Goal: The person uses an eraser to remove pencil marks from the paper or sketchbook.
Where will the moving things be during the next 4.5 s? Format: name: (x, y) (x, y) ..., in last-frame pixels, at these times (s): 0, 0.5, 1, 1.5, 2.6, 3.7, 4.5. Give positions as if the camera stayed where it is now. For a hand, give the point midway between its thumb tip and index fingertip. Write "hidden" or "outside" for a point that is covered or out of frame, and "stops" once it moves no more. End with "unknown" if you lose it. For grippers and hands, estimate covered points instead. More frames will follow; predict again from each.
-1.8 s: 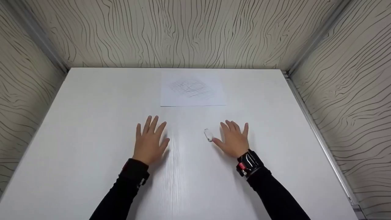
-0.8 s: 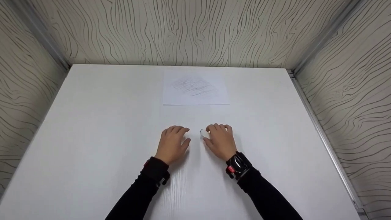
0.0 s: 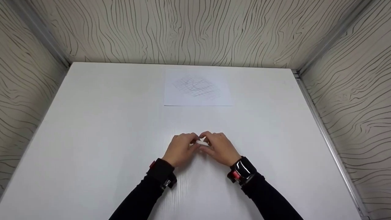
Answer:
small white eraser: (202, 142) (212, 135) (222, 125) (222, 124) (215, 123) hidden hidden
white paper sheet with pencil scribbles: (197, 88) (197, 88) (197, 88) (197, 89) (196, 109) stops
left hand: (205, 148) (197, 141) (187, 117) (187, 117) (188, 137) stops
right hand: (204, 148) (215, 144) (223, 133) (223, 131) (218, 129) (224, 128) (215, 131)

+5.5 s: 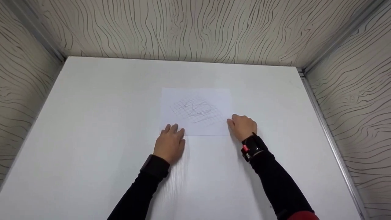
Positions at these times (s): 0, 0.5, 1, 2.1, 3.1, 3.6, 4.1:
small white eraser: hidden hidden hidden hidden (214, 120) (208, 123) (205, 123)
right hand: (235, 129) (229, 127) (223, 128) unknown

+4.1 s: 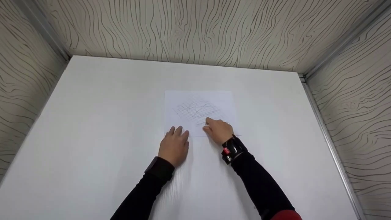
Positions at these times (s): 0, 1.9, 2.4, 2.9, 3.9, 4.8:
small white eraser: (206, 125) (209, 122) (220, 118) (231, 118) (221, 118) (232, 119)
right hand: (214, 132) (217, 129) (226, 126) (234, 126) (228, 125) (234, 126)

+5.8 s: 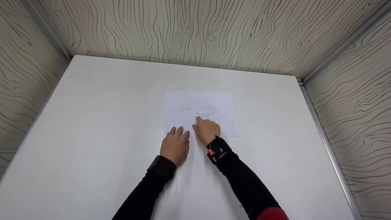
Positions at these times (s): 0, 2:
small white eraser: (196, 123) (207, 120)
right hand: (204, 130) (216, 127)

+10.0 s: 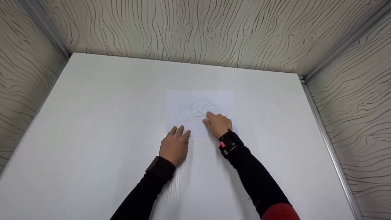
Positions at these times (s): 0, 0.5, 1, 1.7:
small white eraser: (206, 119) (194, 121) (206, 118) (200, 118)
right hand: (212, 127) (201, 126) (211, 125) (206, 125)

